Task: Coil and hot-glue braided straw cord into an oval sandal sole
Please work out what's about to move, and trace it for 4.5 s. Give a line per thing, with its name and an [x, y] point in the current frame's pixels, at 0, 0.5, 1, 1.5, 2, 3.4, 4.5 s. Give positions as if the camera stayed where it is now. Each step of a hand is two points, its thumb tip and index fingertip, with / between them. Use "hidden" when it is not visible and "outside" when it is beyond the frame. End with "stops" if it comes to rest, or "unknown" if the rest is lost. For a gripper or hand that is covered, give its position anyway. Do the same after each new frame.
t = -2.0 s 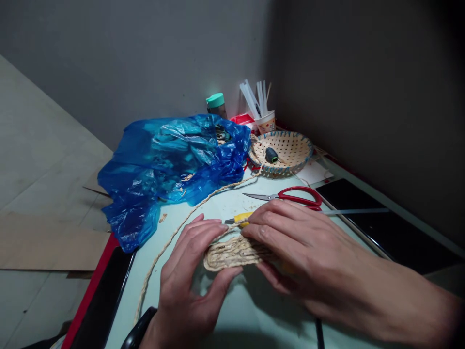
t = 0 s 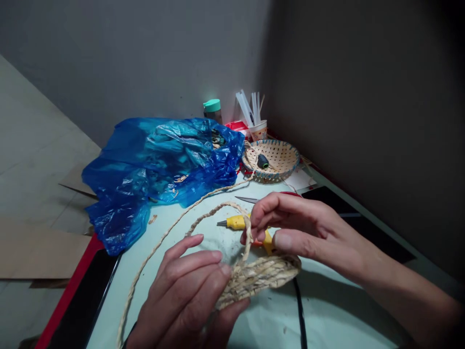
coiled braided straw sole with loose cord end: [258, 277] [264, 279] [263, 280] [247, 265] [245, 246] [252, 248] [223, 239]
left hand: [236, 284]/[232, 280] [247, 293]/[242, 263] [242, 285]/[243, 270] [228, 273]/[233, 255] [237, 274]/[228, 235] [215, 238]/[226, 238] [225, 238]/[222, 237]
right hand: [266, 236]/[258, 229] [260, 246]/[258, 226] [261, 246]/[252, 231] [267, 283]/[235, 205] [248, 237]/[235, 199] [250, 212]/[252, 229] [252, 208]/[247, 212]

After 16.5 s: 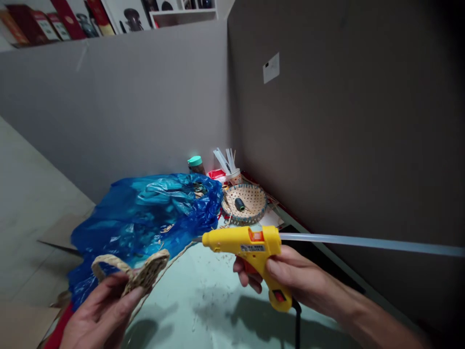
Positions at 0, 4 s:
coiled braided straw sole with loose cord end: [145, 275] [190, 308]
left hand: [136, 283]/[127, 274] [177, 317]/[174, 299]

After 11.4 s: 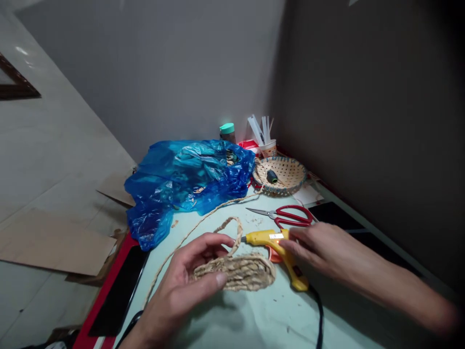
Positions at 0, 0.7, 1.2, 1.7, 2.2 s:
coiled braided straw sole with loose cord end: [236, 272] [265, 260] [265, 255] [263, 253] [257, 248]
yellow hot glue gun: [278, 246] [278, 233] stops
left hand: [228, 271]/[227, 245] [261, 263]/[263, 246] [260, 258]/[263, 242] [255, 255]/[259, 242] [250, 251]/[253, 237]
right hand: [275, 245]/[298, 259] [284, 226]/[281, 229] [292, 231]/[288, 232] [290, 236]/[290, 236] [284, 233]/[285, 233]

